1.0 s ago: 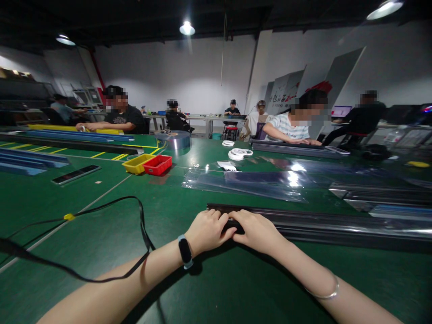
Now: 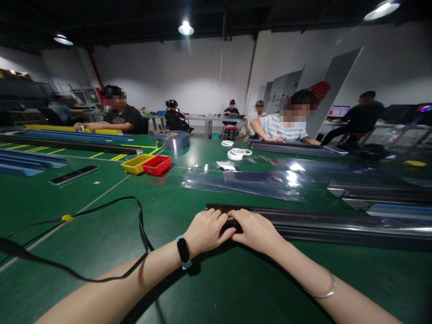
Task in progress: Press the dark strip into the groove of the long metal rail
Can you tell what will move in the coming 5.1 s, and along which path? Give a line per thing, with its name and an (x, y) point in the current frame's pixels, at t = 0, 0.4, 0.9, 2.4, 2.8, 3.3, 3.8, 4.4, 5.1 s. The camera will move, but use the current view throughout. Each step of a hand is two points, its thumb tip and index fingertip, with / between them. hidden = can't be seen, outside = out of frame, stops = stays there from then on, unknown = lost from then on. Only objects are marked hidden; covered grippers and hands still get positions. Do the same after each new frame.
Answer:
long black metal rail: (317, 226) (318, 227) (318, 228) (311, 227) (313, 227) (309, 226) stops

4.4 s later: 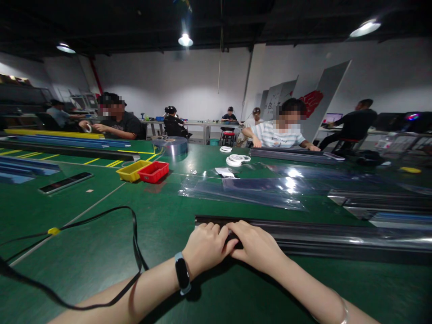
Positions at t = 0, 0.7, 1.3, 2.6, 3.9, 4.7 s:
long black metal rail: (312, 240) (313, 240) (313, 240) (336, 249) (324, 238) (318, 238)
right hand: (234, 248)/(230, 235) (235, 249)/(232, 237) (234, 248)/(231, 237) (238, 249)/(240, 240) (240, 241)/(244, 235) (240, 241)/(243, 235)

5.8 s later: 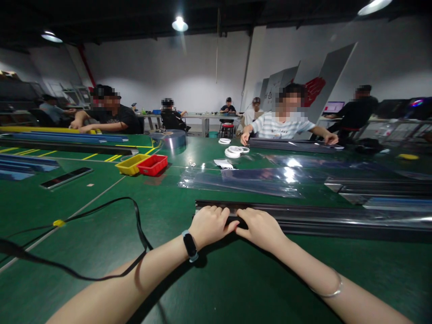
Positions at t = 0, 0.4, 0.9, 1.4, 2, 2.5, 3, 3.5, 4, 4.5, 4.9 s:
right hand: (239, 226)/(240, 220) (239, 225)/(239, 220) (237, 226)/(240, 221) (237, 226)/(240, 220) (237, 226)/(241, 221) (240, 227)/(250, 223) (241, 226)/(252, 223) (241, 226)/(252, 223) (240, 227)/(248, 221) (240, 227)/(243, 218) (241, 226)/(243, 219)

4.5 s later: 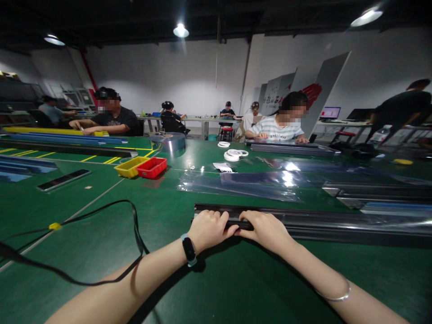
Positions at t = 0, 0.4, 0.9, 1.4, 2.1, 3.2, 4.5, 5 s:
right hand: (239, 231)/(242, 221) (240, 230)/(242, 222) (240, 231)/(239, 219) (241, 232)/(239, 221) (240, 232)/(238, 220) (248, 214)/(246, 221) (247, 213)/(251, 224) (243, 216)/(247, 225)

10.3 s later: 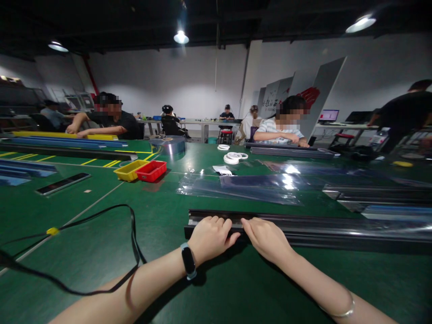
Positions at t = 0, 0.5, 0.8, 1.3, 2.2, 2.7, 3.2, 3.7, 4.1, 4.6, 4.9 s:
long black metal rail: (307, 233) (306, 232) (307, 232) (307, 231) (301, 233) (298, 234) (298, 235) (315, 237) (322, 236) (327, 238) (326, 238)
left hand: (238, 234)/(227, 230) (237, 235)/(227, 230) (238, 235)/(228, 230) (237, 235)/(228, 230) (234, 236)/(222, 231) (231, 234)/(220, 231) (231, 234)/(220, 231) (228, 222)/(223, 229) (228, 223)/(221, 230) (232, 226)/(226, 232) (233, 226)/(226, 231)
right hand: (247, 224)/(248, 231) (246, 222)/(250, 233) (245, 223)/(249, 233) (244, 223)/(248, 231) (245, 219)/(251, 227) (242, 223)/(249, 231) (247, 225)/(242, 220) (246, 222)/(250, 232) stops

